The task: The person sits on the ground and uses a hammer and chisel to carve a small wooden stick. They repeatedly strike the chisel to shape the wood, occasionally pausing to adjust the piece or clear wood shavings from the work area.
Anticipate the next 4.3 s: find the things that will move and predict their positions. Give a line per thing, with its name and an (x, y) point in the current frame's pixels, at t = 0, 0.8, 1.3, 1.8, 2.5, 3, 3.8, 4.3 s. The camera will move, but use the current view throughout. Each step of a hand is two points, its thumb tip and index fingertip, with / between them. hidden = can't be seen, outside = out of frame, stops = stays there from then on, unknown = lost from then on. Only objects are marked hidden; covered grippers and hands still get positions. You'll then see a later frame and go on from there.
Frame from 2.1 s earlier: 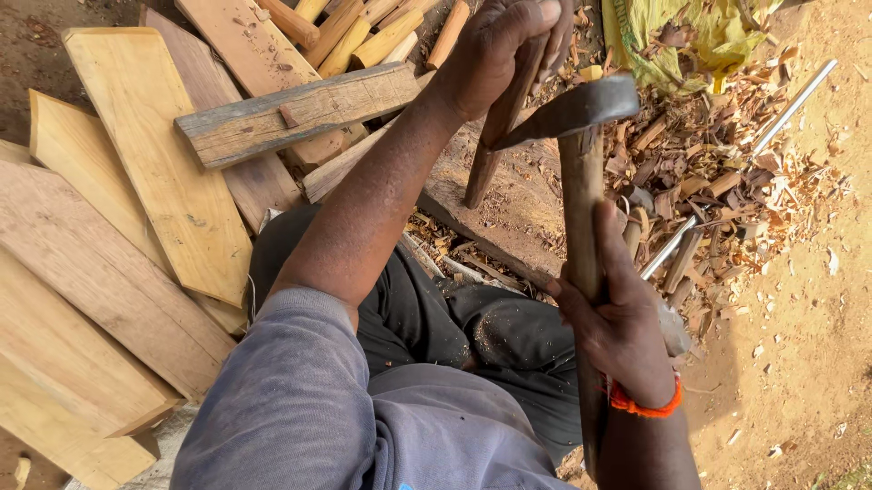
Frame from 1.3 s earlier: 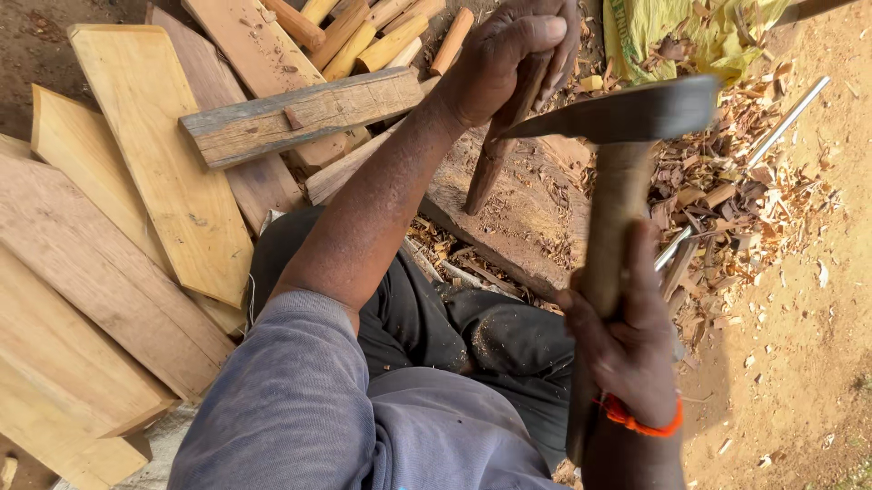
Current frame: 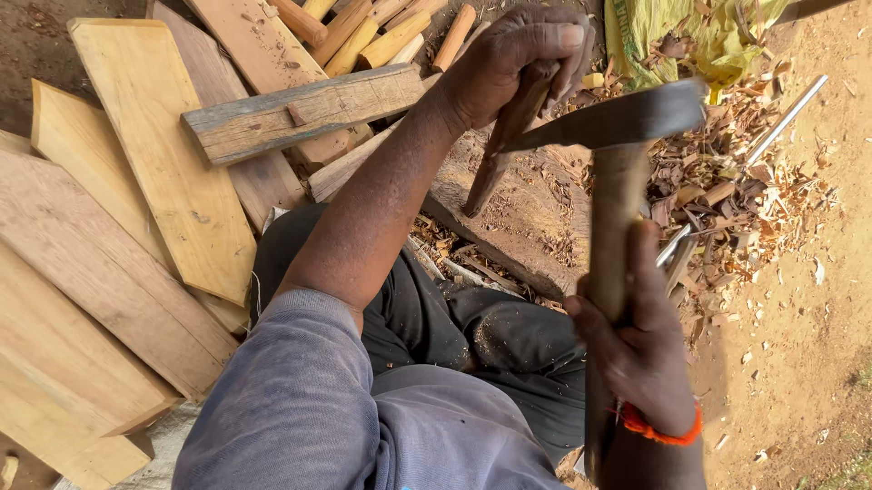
wooden-handled adze: (614, 225) (639, 226) (582, 261) (540, 263) (672, 179) (511, 177) (680, 130) (529, 149)
reddish-brown wooden stick: (505, 133) (505, 128) (535, 111) (512, 104) (451, 127) (459, 136) (462, 120) (457, 111)
left hand: (573, 34)/(549, 84) (563, 39)/(552, 68) (581, 7)/(589, 15) (537, 11)/(522, 4) (448, 18)/(437, 34) (459, 27)/(450, 33) (450, 12)/(442, 13) outside/(445, 9)
right hand: (575, 307)/(652, 222) (585, 308)/(670, 233) (553, 299)/(596, 236) (523, 303)/(552, 248) (603, 270)/(703, 199) (505, 236)/(522, 165) (610, 234)/(711, 165) (518, 210)/(552, 129)

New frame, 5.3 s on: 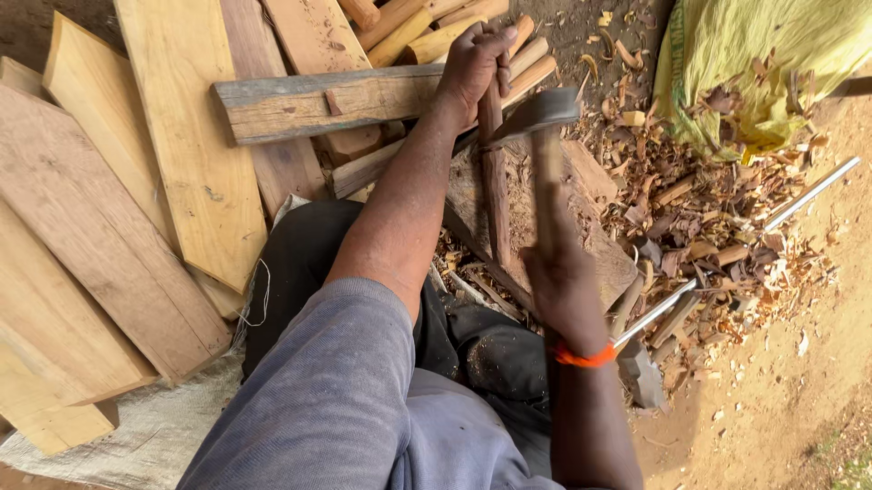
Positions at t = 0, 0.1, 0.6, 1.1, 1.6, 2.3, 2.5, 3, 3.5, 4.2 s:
wooden-handled adze: (550, 204) (541, 215) (796, 245) (590, 204) (555, 214) (578, 233) (630, 273) (589, 315) (602, 319) (575, 299)
reddish-brown wooden stick: (492, 144) (492, 147) (492, 130) (492, 135) (492, 138) (491, 137) (497, 126) (544, 227) (545, 220) (532, 113)
left hand: (513, 29)/(502, 37) (518, 27)/(490, 33) (514, 16)/(501, 33) (524, 10)/(507, 32) (513, 16)/(501, 27) (520, 29)/(505, 35) (522, 4)/(516, 21) (546, 267)/(532, 216) (541, 254)/(518, 231) (558, 116)/(541, 122)
right hand: (537, 253)/(585, 182) (523, 250)/(559, 182) (658, 286)/(843, 244) (553, 264)/(619, 186) (528, 241)/(579, 172) (551, 243)/(611, 176) (590, 297)/(659, 243) (551, 323)/(610, 282) (555, 324)/(616, 285) (541, 321)/(592, 266)

